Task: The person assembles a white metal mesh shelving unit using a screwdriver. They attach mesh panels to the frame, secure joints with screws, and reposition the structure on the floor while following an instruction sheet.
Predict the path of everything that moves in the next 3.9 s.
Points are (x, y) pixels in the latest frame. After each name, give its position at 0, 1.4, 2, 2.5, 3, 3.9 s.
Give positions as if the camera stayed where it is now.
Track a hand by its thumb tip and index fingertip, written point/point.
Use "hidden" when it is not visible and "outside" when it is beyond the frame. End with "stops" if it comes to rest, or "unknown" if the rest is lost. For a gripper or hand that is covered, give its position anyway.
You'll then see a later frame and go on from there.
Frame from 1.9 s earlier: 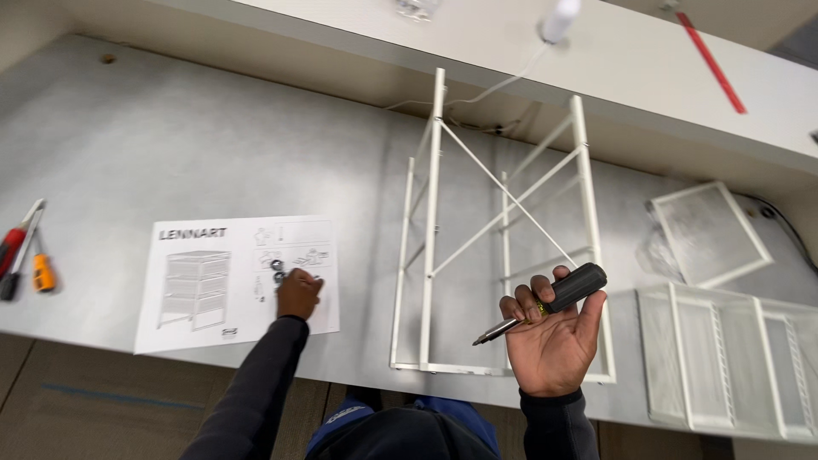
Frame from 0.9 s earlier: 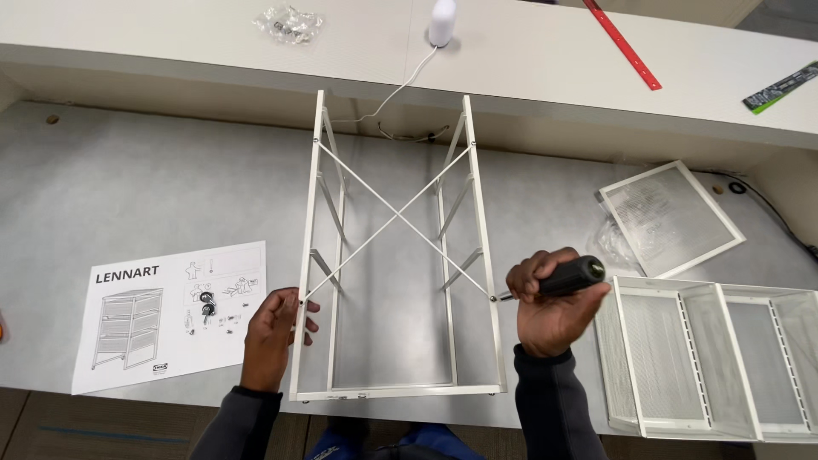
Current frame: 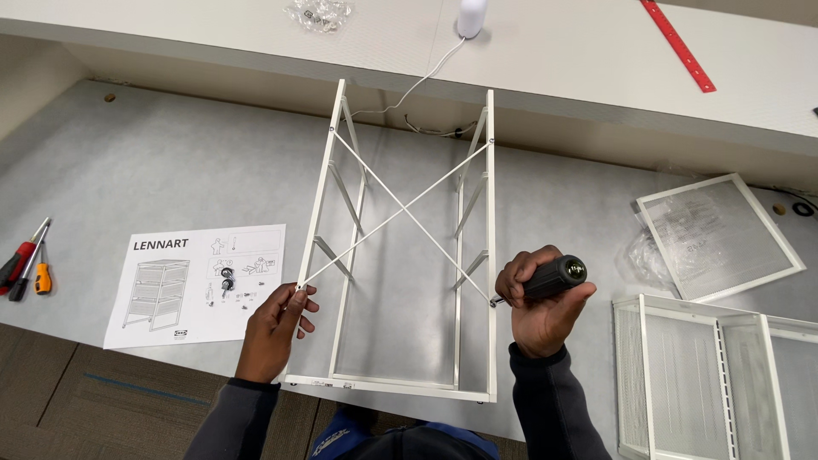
left hand: (301, 293)/(316, 294) (555, 297)/(536, 269) (547, 280)/(522, 261) (539, 287)/(548, 261) (544, 268)/(557, 258) (550, 273)/(573, 268)
right hand: (589, 289)/(522, 282) (554, 263)/(509, 259) (549, 268)/(518, 262) (556, 265)/(536, 256) (534, 261)/(528, 249) (514, 271)/(535, 250)

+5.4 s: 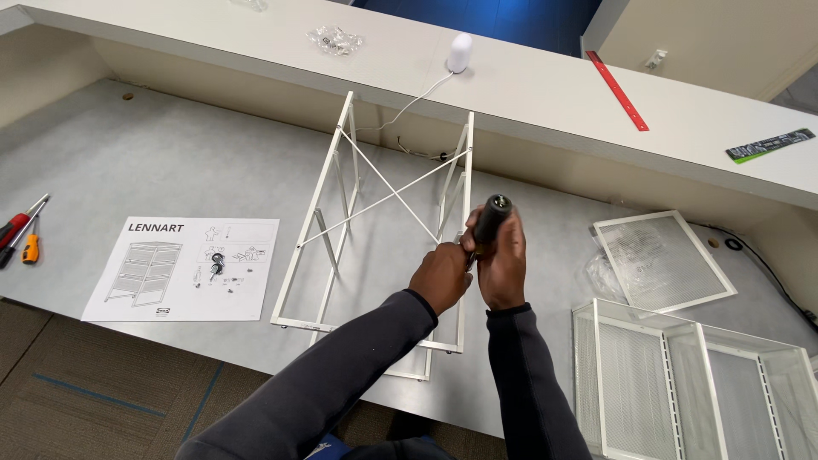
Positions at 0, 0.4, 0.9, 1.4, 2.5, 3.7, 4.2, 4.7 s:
black and yellow screwdriver: (488, 222) (496, 225) (495, 224) (491, 232) (490, 291) (518, 177) (497, 124) (493, 110)
left hand: (468, 272)/(457, 270) (468, 271)/(461, 269) (469, 266)/(466, 263) (479, 269)/(472, 272) (249, 269)/(246, 270) (431, 206)/(430, 178) (422, 200)/(429, 178) (421, 198)/(428, 177)
right hand: (514, 217)/(488, 208) (513, 222)/(499, 207) (494, 219)/(512, 208) (487, 229)/(510, 213) (531, 273)/(517, 271) (537, 156)/(535, 163) (502, 104)/(508, 109) (485, 93)/(510, 92)

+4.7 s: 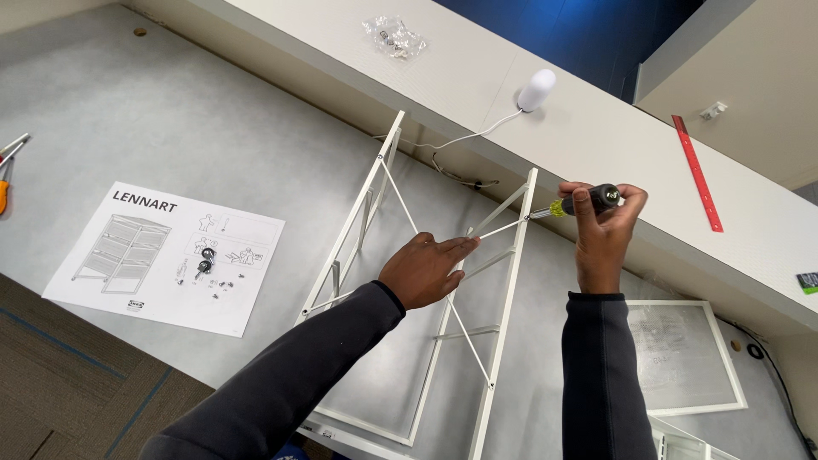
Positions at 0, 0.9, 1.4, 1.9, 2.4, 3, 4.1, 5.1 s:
black and yellow screwdriver: (582, 203) (567, 195) (555, 195) (581, 195) (580, 192) (586, 188) (585, 180) (609, 221)
left hand: (461, 273)/(474, 245) (572, 187)/(604, 179) (594, 183)/(607, 160) (620, 168)/(608, 156) (597, 195)/(622, 181) (648, 179)/(621, 141) (637, 144)/(586, 143) (534, 212)/(533, 210)
right hand: (580, 184)/(609, 185) (603, 173)/(574, 159) (568, 187)/(573, 165) (555, 186)/(581, 160) (551, 183)/(549, 185) (558, 176)/(561, 179) (553, 176)/(564, 170) (595, 199)/(597, 203)

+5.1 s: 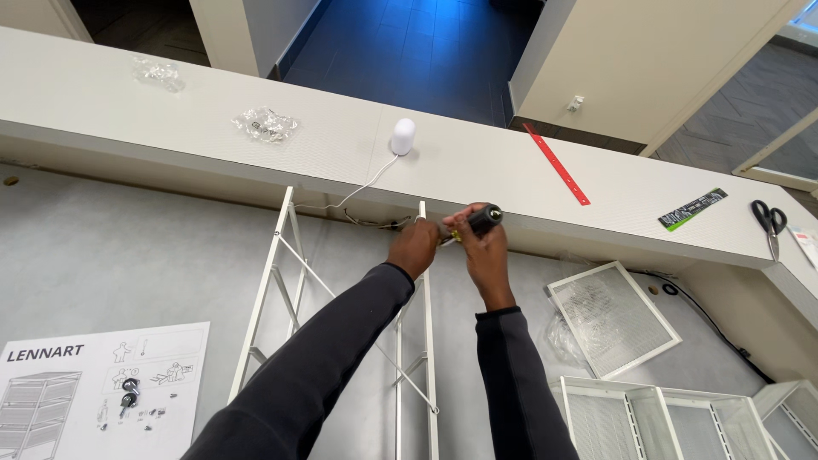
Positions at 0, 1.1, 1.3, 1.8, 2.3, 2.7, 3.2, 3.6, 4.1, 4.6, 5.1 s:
black and yellow screwdriver: (473, 225) (434, 378) (423, 384) (359, 269) (289, 204) (286, 201) (283, 195) (279, 176) (291, 203) (285, 177) (288, 180)
white metal cross brace: (355, 322) (355, 322) (355, 322) (355, 322) (347, 314) (345, 315) stops
left hand: (432, 234)/(429, 232) (163, 421)/(165, 426) (157, 418)/(163, 420) (265, 310)/(257, 290) (305, 312)/(309, 272) (304, 312)/(313, 269) (305, 310)/(313, 271) (260, 176)/(251, 132) (300, 177)/(291, 160) (276, 171)/(289, 154) (278, 178)/(292, 164)
right hand: (454, 211)/(461, 213) (443, 358)/(433, 358) (434, 362)/(425, 368) (355, 251)/(364, 255) (269, 187)/(289, 192) (265, 186)/(284, 193) (260, 181)/(283, 187) (275, 182)/(282, 166) (268, 219)/(281, 206) (270, 189)/(293, 183) (267, 192)/(297, 189)

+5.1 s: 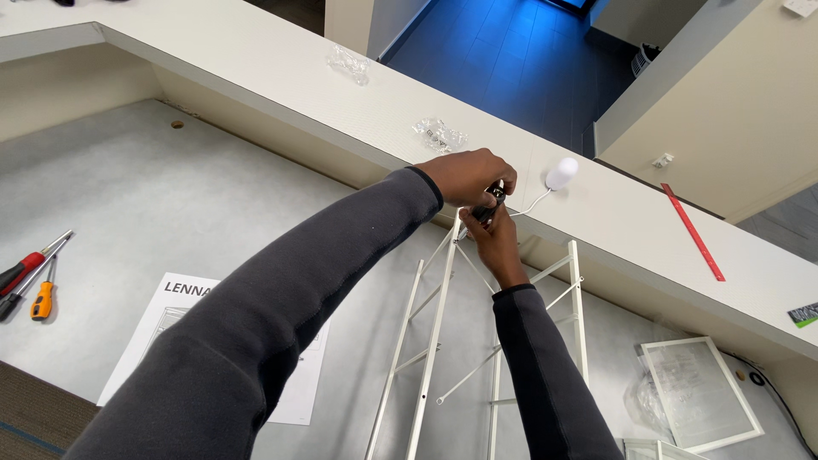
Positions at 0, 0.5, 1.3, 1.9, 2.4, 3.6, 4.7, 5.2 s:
left hand: (492, 203)/(506, 193) (496, 203)/(510, 193) (516, 186)/(501, 178) (483, 217)/(507, 194) (518, 184)/(499, 179) (508, 142)/(495, 142) (464, 240)/(460, 234) (462, 236)/(461, 236)
right hand: (460, 208)/(477, 209) (462, 208)/(477, 207) (456, 221)/(469, 207) (463, 206)/(475, 186) (460, 206)/(470, 196) (458, 202)/(468, 193) (485, 188)/(500, 193) (487, 189)/(496, 192)

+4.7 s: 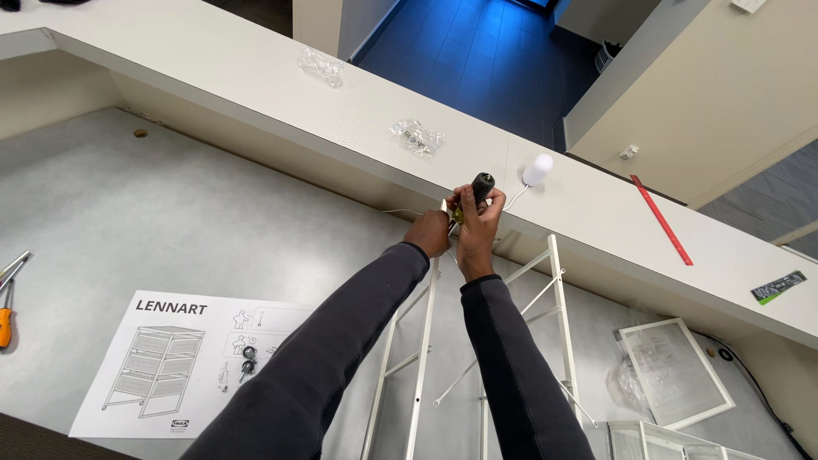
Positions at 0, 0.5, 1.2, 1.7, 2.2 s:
black and yellow screwdriver: (472, 199) (467, 199) (552, 311) outside outside
left hand: (447, 238)/(442, 232) (445, 234)/(443, 233) (367, 298)/(362, 303) (278, 365)/(276, 350) (472, 343)/(478, 316)
right hand: (466, 185)/(481, 189) (468, 186)/(477, 189) (603, 296)/(572, 298) (602, 442)/(566, 445) (612, 456)/(579, 458)

